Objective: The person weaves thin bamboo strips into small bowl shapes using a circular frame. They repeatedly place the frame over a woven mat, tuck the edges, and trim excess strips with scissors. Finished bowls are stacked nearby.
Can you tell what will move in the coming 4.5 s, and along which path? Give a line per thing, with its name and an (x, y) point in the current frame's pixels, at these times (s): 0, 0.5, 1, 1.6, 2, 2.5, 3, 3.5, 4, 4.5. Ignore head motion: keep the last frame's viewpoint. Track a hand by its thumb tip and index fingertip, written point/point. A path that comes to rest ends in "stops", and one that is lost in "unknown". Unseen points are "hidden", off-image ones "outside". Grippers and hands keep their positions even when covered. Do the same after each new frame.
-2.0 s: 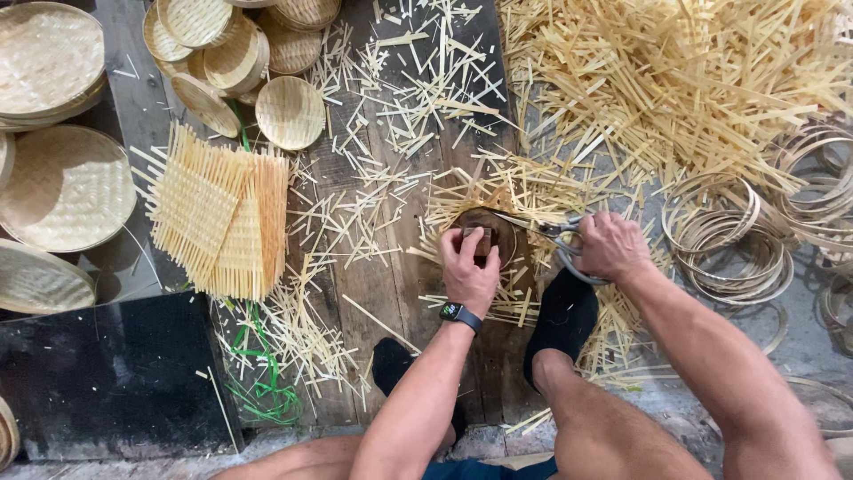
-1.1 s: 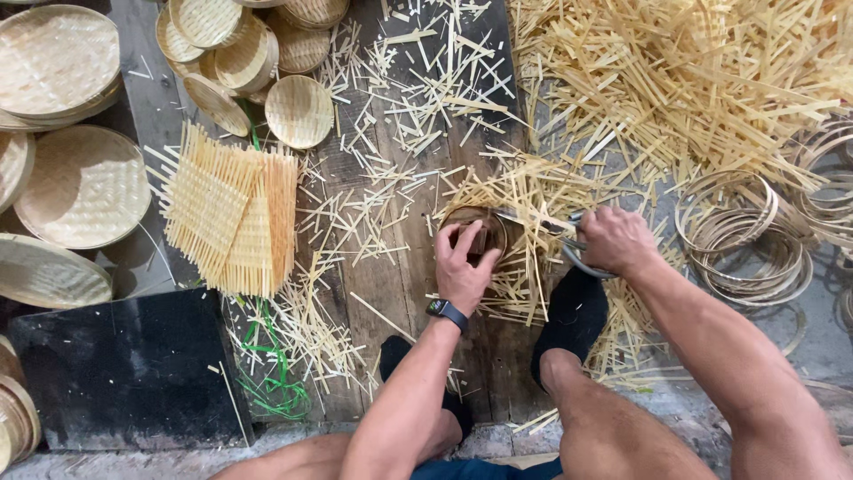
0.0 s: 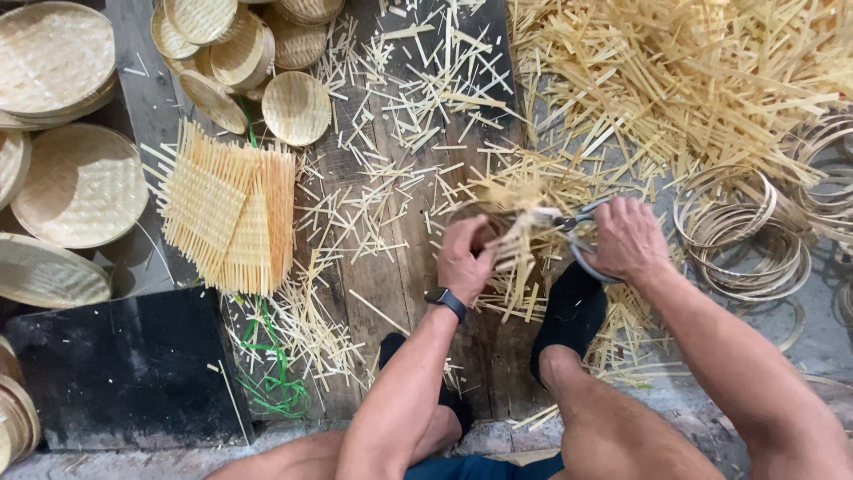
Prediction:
large metal scissors: (568, 224) (559, 218) (552, 219) (667, 149) (635, 177) stops
round wooden mold with block handle: (476, 232) (487, 236) (486, 231) (493, 241) (503, 259) (498, 237) (499, 235) (516, 248) (520, 256) (540, 247)
small woven bamboo bowl: (476, 233) (487, 236) (486, 232) (492, 237) (505, 250) (497, 241) (497, 236) (510, 242) (511, 246) outside
bunch of bamboo strip offcuts: (525, 213) (543, 211) (542, 206) (665, 92) hidden hidden hidden hidden hidden hidden
left hand: (496, 247)/(486, 219) (504, 259)/(504, 229) (499, 253)/(504, 224) (475, 220)/(457, 202) (490, 224)/(491, 216) (461, 226)/(466, 223) (475, 256)/(480, 257) (490, 233)/(487, 218) (493, 233)/(503, 230) (319, 79)/(350, 72)
right hand: (572, 242)/(609, 220) (573, 235)/(600, 213) (564, 246)/(598, 209) (625, 183)/(687, 180) (530, 243)/(531, 230) (527, 250)/(523, 252) (522, 249)/(527, 256) (503, 266)/(523, 253) (509, 273)/(518, 274) (546, 258)/(545, 268)

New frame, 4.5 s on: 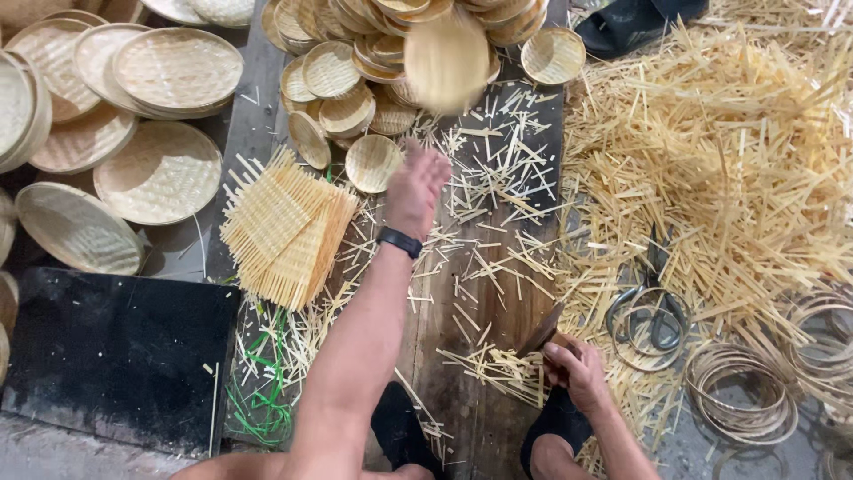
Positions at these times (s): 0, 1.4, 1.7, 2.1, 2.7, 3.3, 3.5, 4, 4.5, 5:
round wooden mold with block handle: (548, 336) (500, 323) hidden hidden hidden hidden hidden hidden hidden hidden
square woven bamboo mat: (271, 217) (233, 163) (469, 302) (493, 312) (498, 307) (494, 301) stops
thin bamboo ring: (654, 329) (654, 329) (654, 329) (654, 329) (654, 329) (648, 308) (590, 331) (531, 436) (476, 305) (478, 350)
left hand: (412, 154)/(431, 156) (226, 212)/(223, 191) (452, 327)/(469, 318) (453, 317)/(421, 285) (462, 311)/(456, 302) (487, 291)/(478, 267) (570, 342)/(573, 318) (490, 299)/(491, 366) (412, 267)/(441, 278) (465, 291)/(454, 306)
right hand: (553, 346)/(549, 356) (542, 350)/(530, 349) (552, 320)/(529, 321) (525, 332)/(526, 323) (570, 319)/(573, 311) (632, 336)/(635, 327) (595, 347)/(593, 327) (514, 367)/(516, 355) (541, 284)/(511, 297) (508, 303)/(519, 334)

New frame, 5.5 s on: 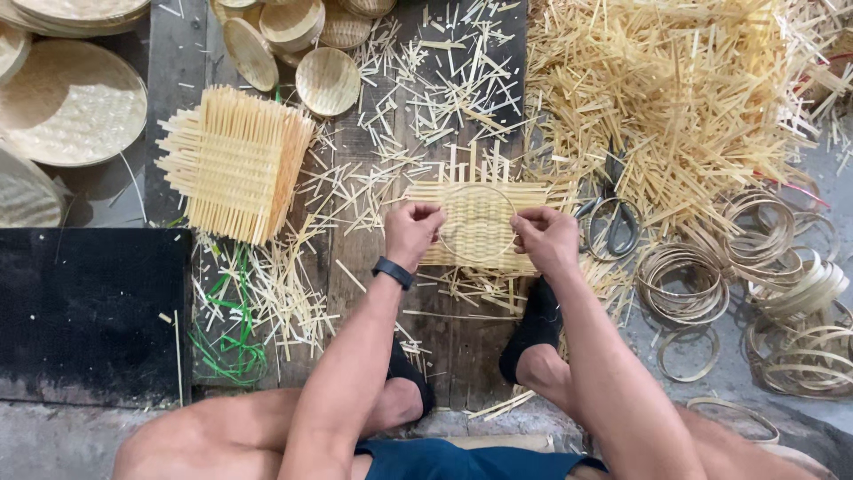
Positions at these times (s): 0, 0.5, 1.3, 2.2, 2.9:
thin bamboo ring: (477, 223) (473, 229) (475, 234) (491, 237) (482, 235)
left hand: (444, 212)/(440, 213) (443, 224)/(435, 220) (442, 229)/(436, 225) (490, 199)/(490, 194) (481, 200)/(474, 204)
right hand: (512, 218)/(516, 218) (505, 224)/(512, 219) (506, 229)/(511, 224) (478, 259)/(474, 276) (503, 211)/(510, 227)

